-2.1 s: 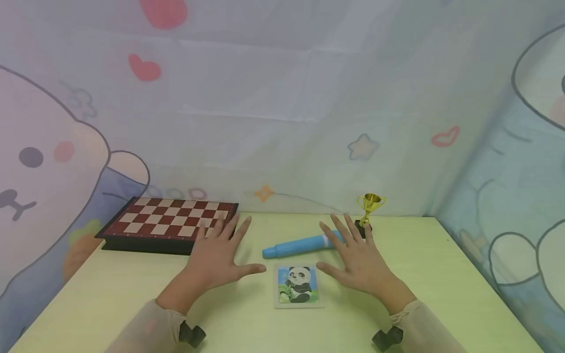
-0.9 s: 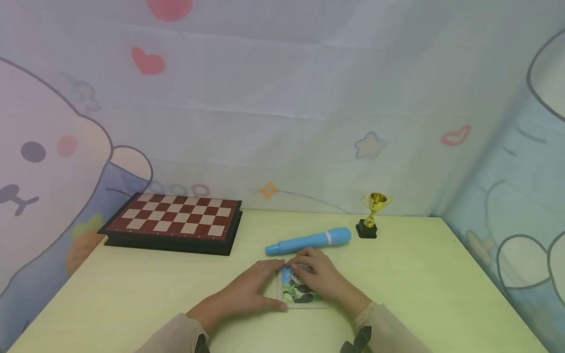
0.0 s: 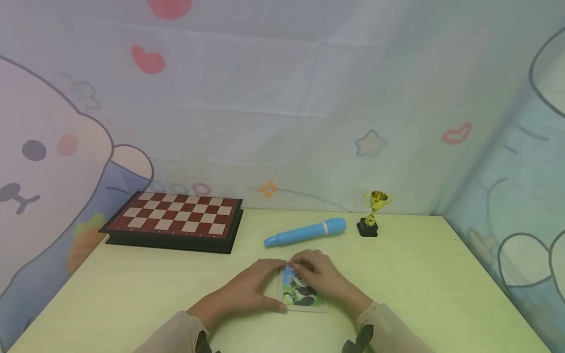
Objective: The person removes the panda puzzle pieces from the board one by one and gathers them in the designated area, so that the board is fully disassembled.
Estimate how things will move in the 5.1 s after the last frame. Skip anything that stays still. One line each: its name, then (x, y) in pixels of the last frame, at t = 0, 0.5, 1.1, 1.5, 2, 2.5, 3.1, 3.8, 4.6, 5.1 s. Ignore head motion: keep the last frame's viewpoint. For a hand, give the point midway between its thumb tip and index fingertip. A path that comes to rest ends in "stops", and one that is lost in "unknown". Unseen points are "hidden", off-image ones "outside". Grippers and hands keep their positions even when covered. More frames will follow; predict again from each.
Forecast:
blue corner puzzle piece: (289, 274) (288, 273) (289, 272) (292, 267) (296, 263) (350, 260) (353, 264) (349, 265) (344, 266) (344, 266)
right hand: (289, 260) (290, 263) (287, 262) (288, 257) (293, 255) (342, 250) (345, 254) (318, 259) (291, 263) (290, 265)

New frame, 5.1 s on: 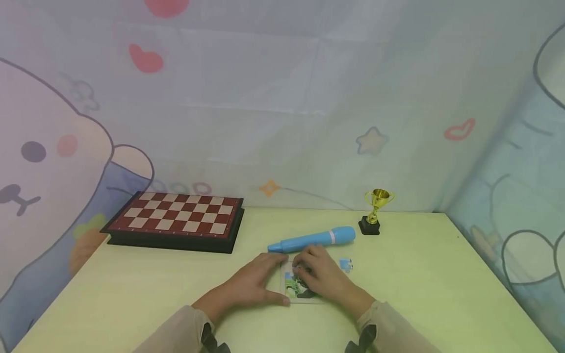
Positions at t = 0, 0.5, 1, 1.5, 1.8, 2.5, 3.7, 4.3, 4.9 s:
panda face puzzle piece: (301, 269) (301, 268) (301, 268) (301, 268) (302, 267) (300, 266) (335, 261) (365, 263) (361, 264)
right hand: (292, 264) (292, 263) (292, 262) (292, 260) (292, 260) (293, 259) (327, 255) (357, 252) (353, 253)

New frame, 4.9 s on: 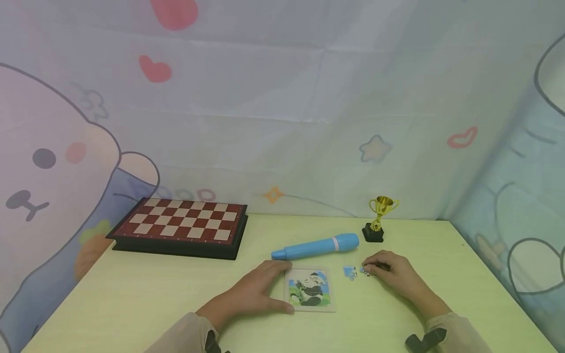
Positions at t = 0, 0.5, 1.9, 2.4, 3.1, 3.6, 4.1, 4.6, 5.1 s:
blue corner puzzle piece with panda ear: (320, 277) (320, 277) (320, 277) (320, 277) (320, 277) (320, 276) (319, 276) (320, 275) (332, 273)
right hand: (357, 260) (357, 262) (343, 257) (309, 265) (312, 268) (313, 268) (313, 267) (314, 268) (327, 261)

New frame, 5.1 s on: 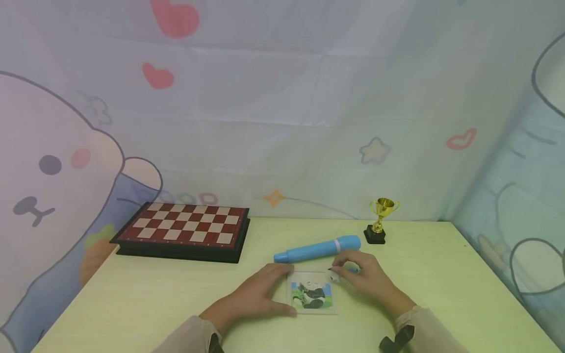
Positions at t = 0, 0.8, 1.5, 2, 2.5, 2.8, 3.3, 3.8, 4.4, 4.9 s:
blue corner puzzle piece with panda ear: (335, 275) (388, 271) stops
right hand: (329, 263) (377, 257) (376, 260) (376, 259) (372, 251) (342, 255) (308, 264) (305, 269) (296, 279) (295, 280)

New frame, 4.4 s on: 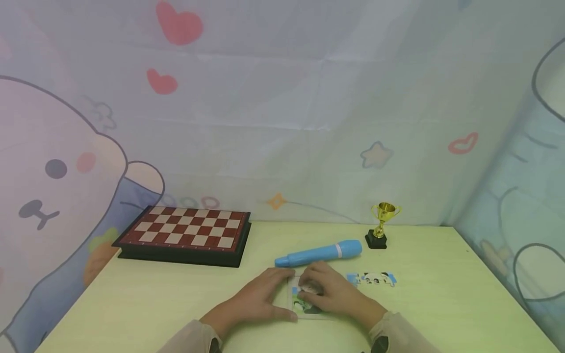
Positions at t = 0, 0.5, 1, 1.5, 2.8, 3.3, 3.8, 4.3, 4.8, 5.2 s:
blue and green edge puzzle piece: (298, 293) (297, 293) (297, 293) (297, 293) (297, 293) (303, 291) (335, 286) (356, 285) (355, 292) (356, 293)
right hand: (297, 283) (295, 285) (296, 284) (294, 286) (294, 287) (300, 285) (328, 279) (351, 279) (351, 285) (351, 287)

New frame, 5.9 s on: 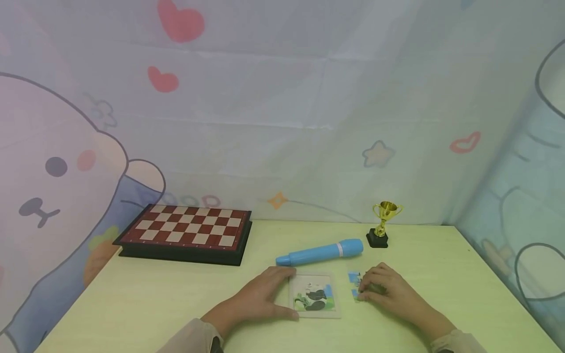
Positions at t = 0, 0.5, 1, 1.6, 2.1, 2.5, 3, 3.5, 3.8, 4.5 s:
right hand: (353, 288) (353, 284) (334, 280) (306, 282) stops

